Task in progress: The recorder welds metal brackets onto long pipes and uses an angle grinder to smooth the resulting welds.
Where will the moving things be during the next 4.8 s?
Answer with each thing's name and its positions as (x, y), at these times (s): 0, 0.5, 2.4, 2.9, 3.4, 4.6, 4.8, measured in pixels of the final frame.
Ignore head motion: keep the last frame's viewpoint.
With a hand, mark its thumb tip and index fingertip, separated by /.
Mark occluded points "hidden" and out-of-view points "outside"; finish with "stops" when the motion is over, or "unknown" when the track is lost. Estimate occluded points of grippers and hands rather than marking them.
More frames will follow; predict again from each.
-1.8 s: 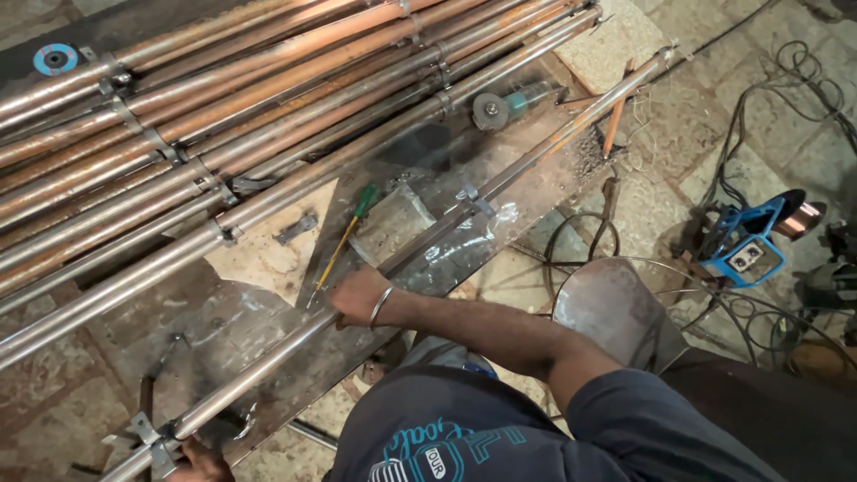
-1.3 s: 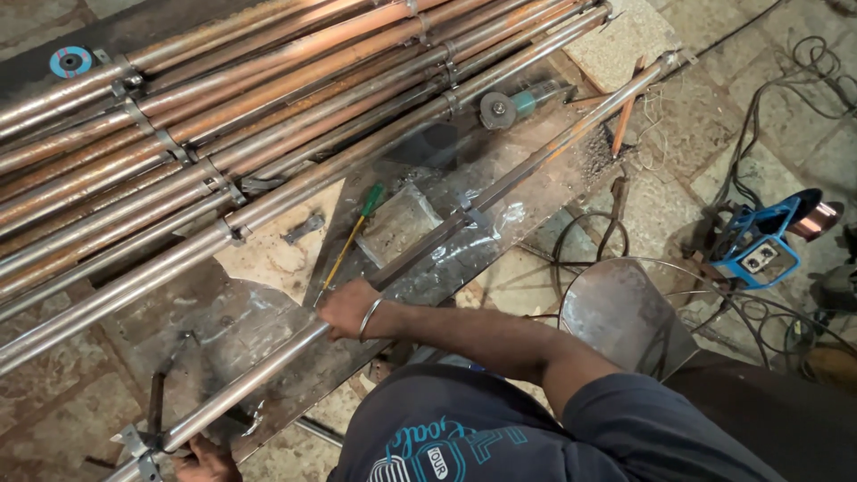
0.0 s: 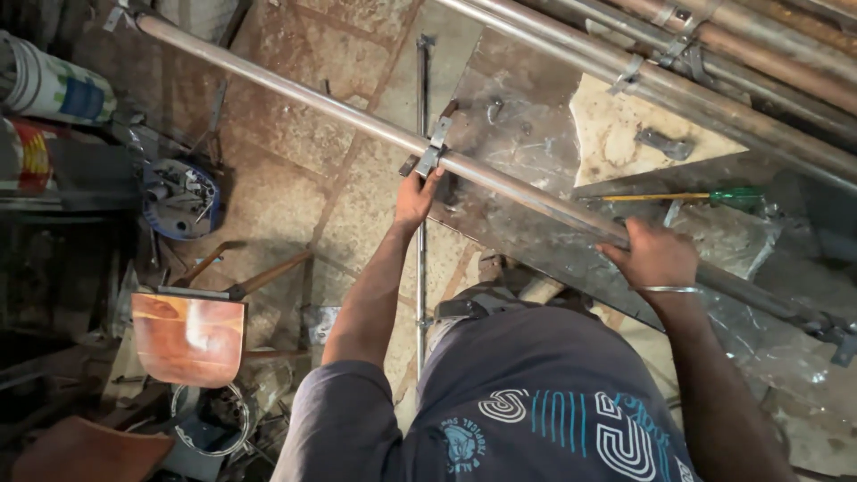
long steel pipe with welded brackets: (636, 244) (643, 251) (664, 293) (677, 313) (754, 298) (741, 403) (755, 420)
right hand: (596, 250)/(628, 233) (603, 257)/(637, 242) (603, 279)/(626, 263) (676, 315)/(683, 314) (765, 331)/(771, 323) (726, 407)/(746, 400) (741, 423)/(761, 416)

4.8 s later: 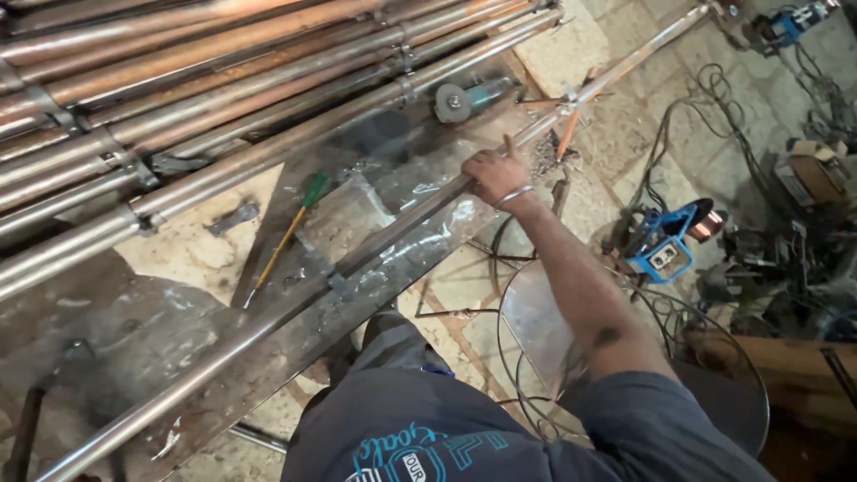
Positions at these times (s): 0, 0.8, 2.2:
long steel pipe with welded brackets: (469, 178) (480, 180) (470, 161)
right hand: (468, 187)/(467, 173) (479, 190)/(476, 175) (437, 198)/(430, 182)

